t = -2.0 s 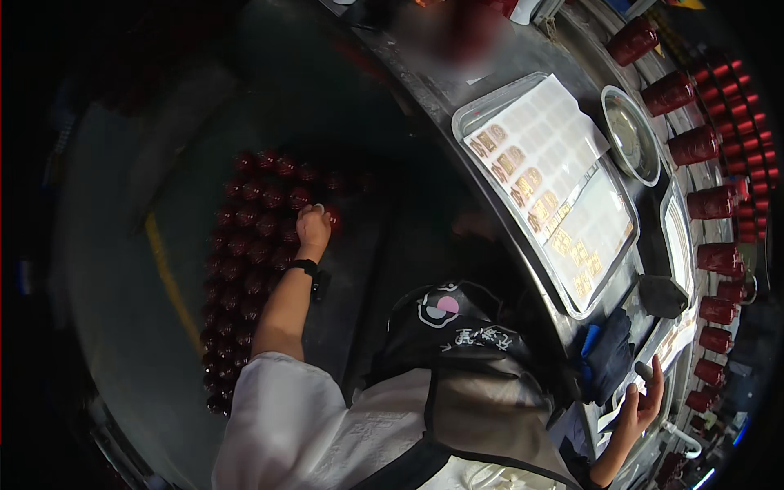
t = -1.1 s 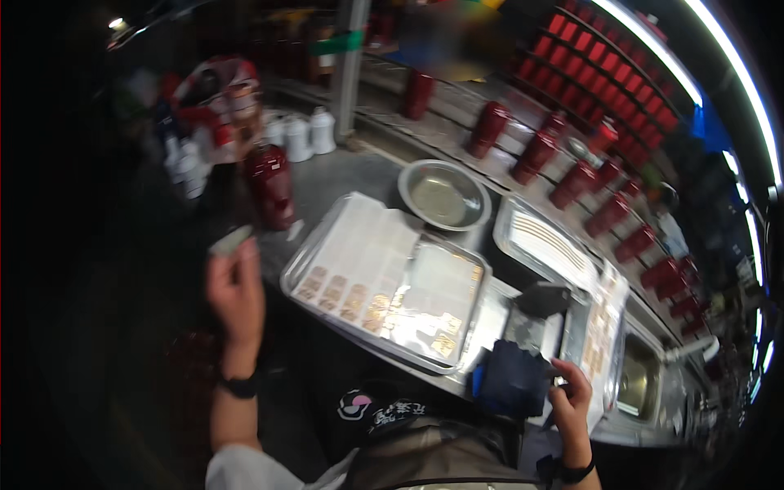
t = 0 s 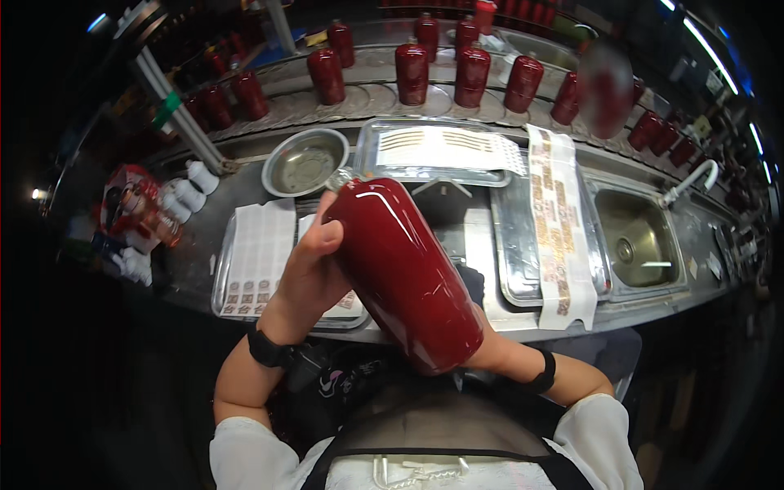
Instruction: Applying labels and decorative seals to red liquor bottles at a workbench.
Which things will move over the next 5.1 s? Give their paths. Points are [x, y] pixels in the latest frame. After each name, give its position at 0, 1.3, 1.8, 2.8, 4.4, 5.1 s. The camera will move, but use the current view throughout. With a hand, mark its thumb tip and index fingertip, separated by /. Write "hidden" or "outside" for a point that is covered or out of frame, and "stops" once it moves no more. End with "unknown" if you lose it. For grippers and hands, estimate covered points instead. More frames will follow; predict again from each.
red liquor bottle: [402, 272] [452, 259] stops
red liquor bottle: [217, 107] [217, 107] [311, 73] [260, 109] [211, 181] [211, 181]
red liquor bottle: hidden hidden hidden hidden [424, 73] [165, 200]
red liquor bottle: hidden hidden hidden [312, 71] [500, 75] [526, 91]
left hand: [321, 218]/[378, 191] [377, 154]/[370, 149] [317, 51]/[284, 51] [235, 80]/[238, 82] [425, 42]/[417, 47] [140, 176]/[140, 174]
right hand: [417, 372]/[418, 271] [502, 302]/[518, 244] [536, 279]/[543, 250] [545, 264]/[548, 240] [476, 63]/[501, 53] [533, 75]/[550, 81]

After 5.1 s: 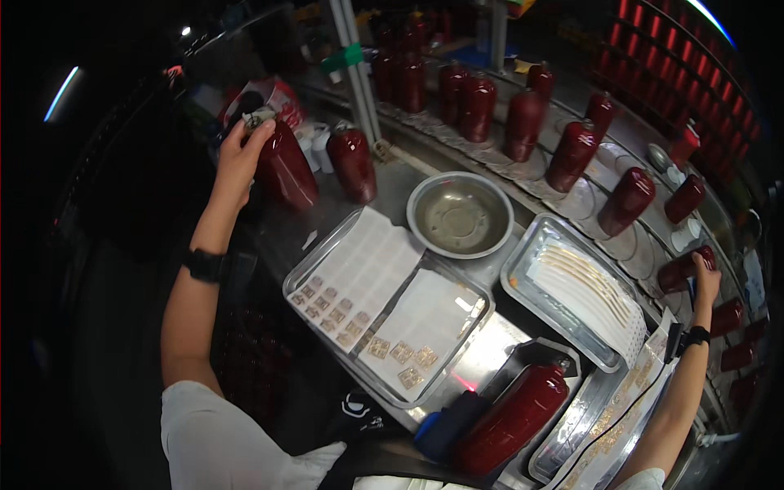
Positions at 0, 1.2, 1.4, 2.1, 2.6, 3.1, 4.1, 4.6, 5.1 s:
red liquor bottle: [285, 165] [301, 175] stops
red liquor bottle: [684, 269] [414, 387] [267, 245] [266, 211] stops
red liquor bottle: hidden hidden hidden [497, 124] [538, 142] [566, 151] [396, 163] stops
small blue-gray squeegee: hidden hidden hidden [652, 371] [615, 471] hidden hidden outside outside
left hand: [270, 124]/[273, 121] [417, 437]/[427, 314] [275, 252]/[248, 191] [280, 193]/[249, 162] [556, 123]/[518, 92] [573, 108]/[559, 106] [413, 125]/[384, 112] [388, 292]/[401, 264] [338, 298]/[346, 262]
right hand: [698, 254]/[706, 267] [382, 440]/[447, 320] [488, 402]/[525, 315] [659, 319]/[665, 309] [639, 427]/[658, 403] [645, 459]/[655, 446] [620, 476]/[630, 463] [593, 458]/[604, 438] [572, 466]/[577, 449]

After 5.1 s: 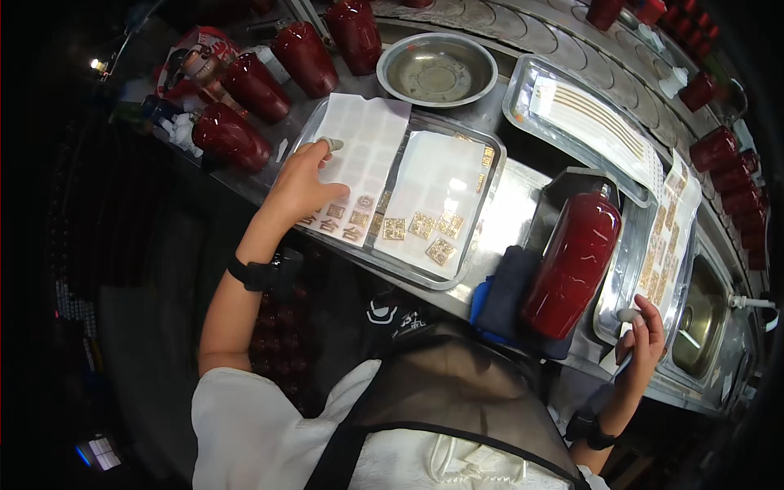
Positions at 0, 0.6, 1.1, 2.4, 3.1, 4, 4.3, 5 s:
red liquor bottle: [573, 262] [573, 262] [573, 262] [573, 262] [574, 257] [574, 261] [556, 256] [572, 262]
gold character decal: [333, 214] [344, 188] [359, 139] [602, 247] [591, 246] [591, 248] [576, 239] [598, 244]
small blue-gray squeegee: [622, 365] [609, 364] [612, 374] hidden hidden hidden [576, 284] [567, 447]
left hand: [338, 190]/[335, 148] [348, 169]/[338, 120] [360, 123]/[355, 91] [597, 218]/[624, 196] [587, 258]/[574, 187] [579, 272]/[574, 189] [549, 245]/[548, 181] [482, 200]/[484, 159]
right hand: [638, 319]/[637, 299] [623, 313]/[626, 292] [628, 331]/[633, 312] [592, 288]/[617, 245] [581, 275]/[614, 233] [597, 226]/[605, 215] [593, 225]/[607, 208] [582, 416]/[582, 413]

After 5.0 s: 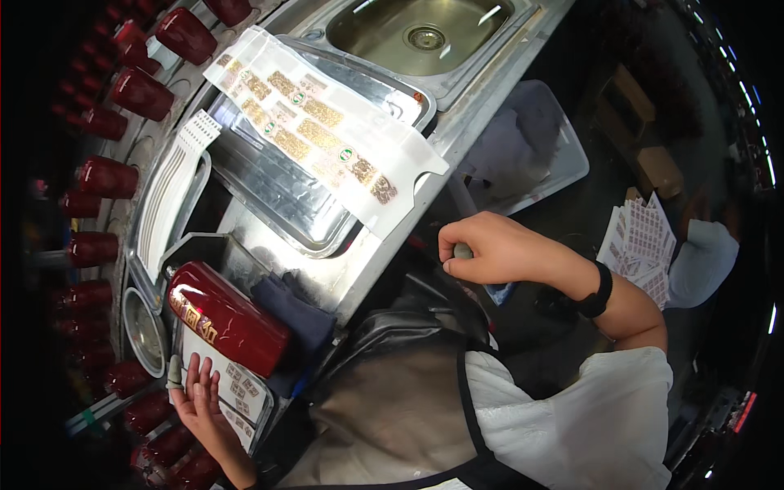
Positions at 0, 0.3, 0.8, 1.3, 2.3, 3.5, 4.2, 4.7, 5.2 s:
small blue-gray squeegee: [497, 292] [505, 291] [494, 297] [495, 290] [397, 320] [280, 294] [254, 322] [241, 301] [243, 302]
left hand: [193, 384]/[177, 360] [196, 392]/[178, 370] [217, 415]/[199, 398] [227, 412]/[208, 396] [234, 425]/[213, 406] [188, 340]/[169, 319] [215, 329]/[180, 298] stops
right hand: [453, 268]/[455, 259] [462, 266]/[463, 257] [460, 287]/[469, 283] [472, 279]/[477, 272] [326, 308]/[335, 294] [229, 267]/[224, 258] [211, 308]/[201, 259] [197, 292]/[197, 255] [202, 288]/[197, 256]

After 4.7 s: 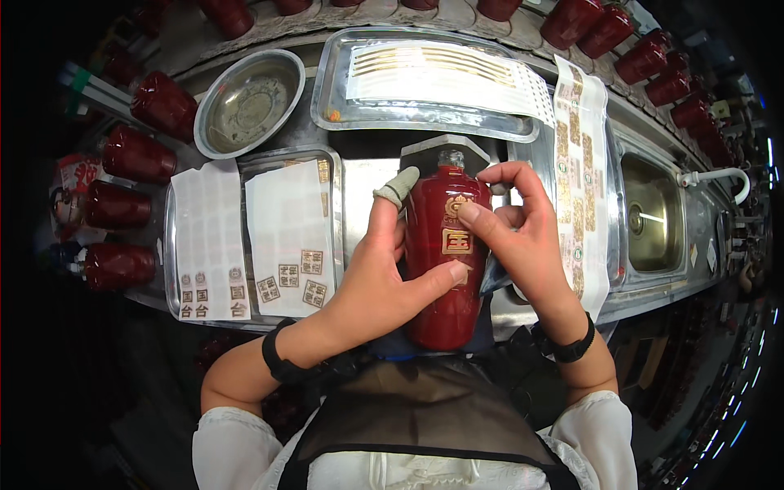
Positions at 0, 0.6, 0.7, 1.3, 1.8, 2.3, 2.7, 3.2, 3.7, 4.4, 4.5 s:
right hand: [460, 210]/[483, 182] [466, 213]/[483, 182] [467, 214]/[483, 182] [467, 214]/[482, 181] [469, 211]/[482, 180] [465, 209]/[480, 182] [464, 210]/[480, 182] [469, 207]/[479, 179] [467, 206]/[479, 180] [473, 200]/[483, 175] [473, 200]/[483, 175]

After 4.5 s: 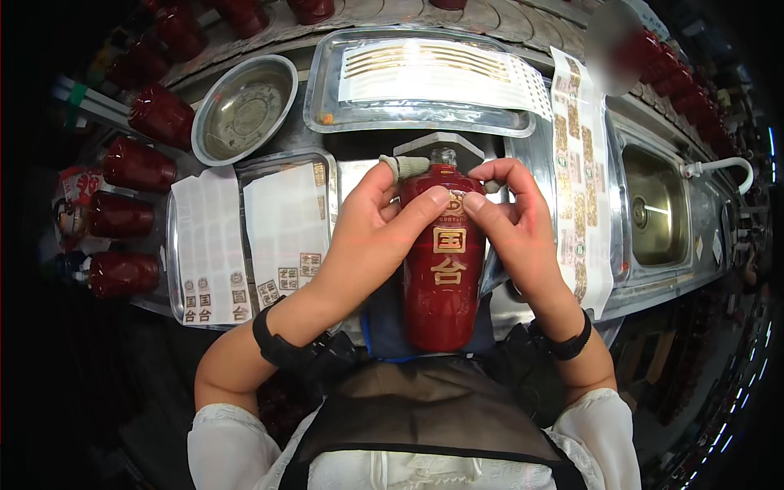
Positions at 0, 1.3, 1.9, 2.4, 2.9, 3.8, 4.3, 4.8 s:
small blue-gray squeegee: [494, 272] [490, 299] [488, 299] [489, 312] [489, 314] [514, 274] [490, 225] [497, 218]
left hand: [441, 193]/[438, 169] [441, 226]/[420, 184] [444, 229]/[421, 186] [443, 264]/[405, 185] [446, 274]/[404, 185] [450, 257]/[415, 185] [455, 279]/[419, 200] [457, 277]/[416, 199]
right hand: [467, 200]/[478, 174] [464, 235]/[483, 185] [460, 234]/[485, 182] [462, 255]/[486, 188] [460, 262]/[489, 187] [500, 209]/[495, 189] [479, 225]/[495, 194] [492, 196]/[503, 171]

